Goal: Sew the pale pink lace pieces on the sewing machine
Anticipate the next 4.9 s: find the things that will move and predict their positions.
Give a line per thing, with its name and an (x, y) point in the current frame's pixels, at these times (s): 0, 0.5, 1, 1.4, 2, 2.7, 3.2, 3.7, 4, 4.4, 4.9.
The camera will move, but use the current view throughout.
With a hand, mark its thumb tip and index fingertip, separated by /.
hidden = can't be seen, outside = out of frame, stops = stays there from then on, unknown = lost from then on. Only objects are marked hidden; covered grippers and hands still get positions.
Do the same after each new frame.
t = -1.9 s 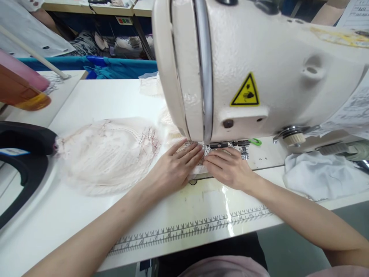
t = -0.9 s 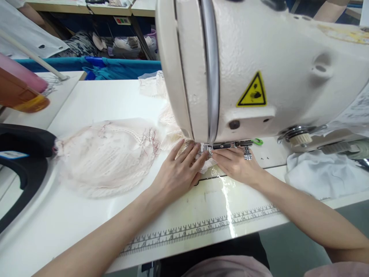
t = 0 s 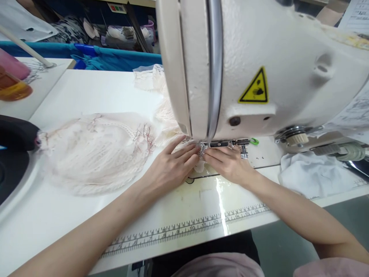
pale pink lace piece: (187, 145) (187, 146) (189, 149) (188, 148) (188, 151) (186, 148) (183, 145) (180, 140) (178, 137) (175, 136) (175, 135)
left hand: (196, 161)/(197, 161) (196, 168)/(196, 166) (196, 169)/(191, 175) (197, 173)/(207, 152) (195, 170)/(204, 150) (201, 173)/(205, 149) (201, 172)/(209, 155) (198, 163)/(201, 156) (196, 158)/(199, 154) (194, 156)/(198, 151) (192, 158)/(203, 149)
right hand: (214, 156)/(206, 158) (207, 166)/(203, 169) (206, 175)/(203, 179) (205, 175)/(204, 176) (205, 171)/(203, 176) (216, 161)/(210, 167) (219, 155)/(214, 156) (209, 164)/(201, 166) (209, 160)/(200, 163) (212, 158)/(201, 157) (212, 151)/(204, 149)

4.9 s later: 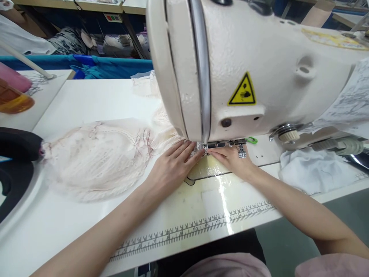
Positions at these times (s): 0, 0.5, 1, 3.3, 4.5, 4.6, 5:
pale pink lace piece: (174, 138) (174, 139) (173, 137) (156, 114) stops
pale pink lace piece: (97, 158) (97, 158) (97, 158) (110, 159) (202, 191) (200, 187) (195, 183)
left hand: (192, 160)/(202, 150) (193, 160)/(207, 152) (193, 158)/(203, 149) (93, 149)/(96, 153) (209, 176)/(214, 159) (205, 173)/(212, 156) (202, 168)/(208, 153)
right hand: (211, 152)/(204, 150) (211, 150)/(206, 150) (209, 158)/(204, 152) (217, 155)/(214, 150) (222, 154)/(210, 154) (222, 153)/(210, 153) (219, 154)/(208, 151)

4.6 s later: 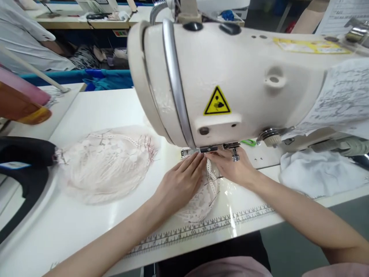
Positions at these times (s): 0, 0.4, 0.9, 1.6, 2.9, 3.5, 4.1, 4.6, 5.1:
pale pink lace piece: (197, 190) (192, 186) (190, 183) (191, 178) (189, 169) (187, 165) (188, 162) (190, 162) (188, 159)
left hand: (203, 176)/(209, 160) (200, 171)/(205, 157) (197, 171)/(206, 157) (199, 181)/(208, 175) (203, 199)/(191, 191) (196, 179)/(197, 183) (193, 182)/(203, 175) (197, 182)/(204, 173) (200, 179)/(208, 170)
right hand: (219, 157)/(208, 156) (217, 158)/(206, 154) (217, 158)/(205, 154) (220, 161)/(210, 167) (215, 171)/(212, 178) (213, 174)/(204, 176) (210, 177)/(203, 177) (210, 174)/(204, 174) (212, 164)/(210, 165)

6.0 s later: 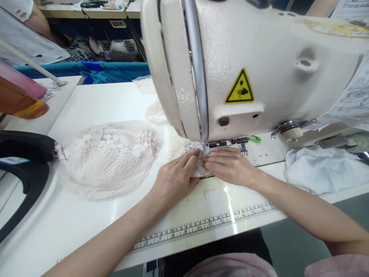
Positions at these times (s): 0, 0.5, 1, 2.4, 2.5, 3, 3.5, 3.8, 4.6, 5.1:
left hand: (190, 170)/(199, 164) (198, 166)/(205, 154) (204, 168)/(210, 155) (194, 162)/(202, 151) (193, 163)/(204, 148) (196, 165)/(208, 153) (198, 167)/(207, 152) (203, 167)/(207, 151) (206, 167)/(211, 152) (198, 169)/(207, 157)
right hand: (211, 164)/(204, 169) (214, 160)/(208, 165) (219, 155)/(213, 155) (208, 162)/(203, 163) (207, 165)/(203, 166) (206, 164)/(205, 168) (209, 163)/(205, 167) (213, 162)/(207, 165) (219, 154)/(214, 154) (217, 157)/(208, 159)

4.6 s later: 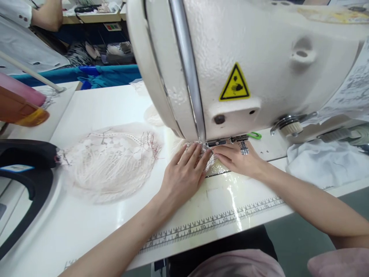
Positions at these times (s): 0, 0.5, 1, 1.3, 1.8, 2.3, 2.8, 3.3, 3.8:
pale pink lace piece: (188, 148) (187, 146) (185, 145) (184, 144) (184, 144) (187, 144) (188, 141) (184, 143) (180, 143)
left hand: (207, 166)/(211, 151) (199, 169)/(207, 156) (197, 164)/(204, 152) (198, 164)/(205, 151) (202, 163)/(203, 150) (203, 164)/(208, 150) (205, 162)/(208, 149) (205, 164)/(208, 152) (205, 163)/(205, 150)
right hand: (219, 152)/(214, 153) (217, 156)/(209, 159) (213, 157)/(206, 162) (215, 157)/(207, 162) (217, 155)/(207, 160) (218, 150)/(212, 153) (215, 152)/(211, 152) (211, 160)/(211, 154) (210, 161)/(208, 150)

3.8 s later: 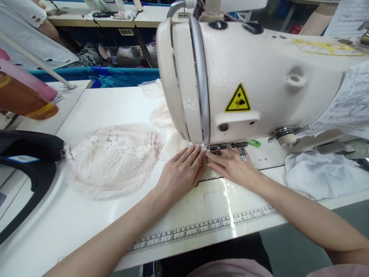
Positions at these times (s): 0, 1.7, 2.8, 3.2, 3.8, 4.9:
pale pink lace piece: (182, 145) (182, 136) (192, 148) hidden hidden hidden
pale pink lace piece: (113, 161) (113, 161) (198, 194) (195, 178) (194, 176) (192, 170)
left hand: (205, 166)/(206, 154) (171, 147)/(167, 130) (213, 184)/(213, 170) (208, 169)/(211, 154) (207, 167)/(210, 153) (177, 204)/(187, 197)
right hand: (210, 165)/(208, 154) (217, 154)/(219, 157) (223, 161)/(212, 167) (222, 157)/(212, 159) (222, 157)/(211, 156) (219, 167)/(209, 167)

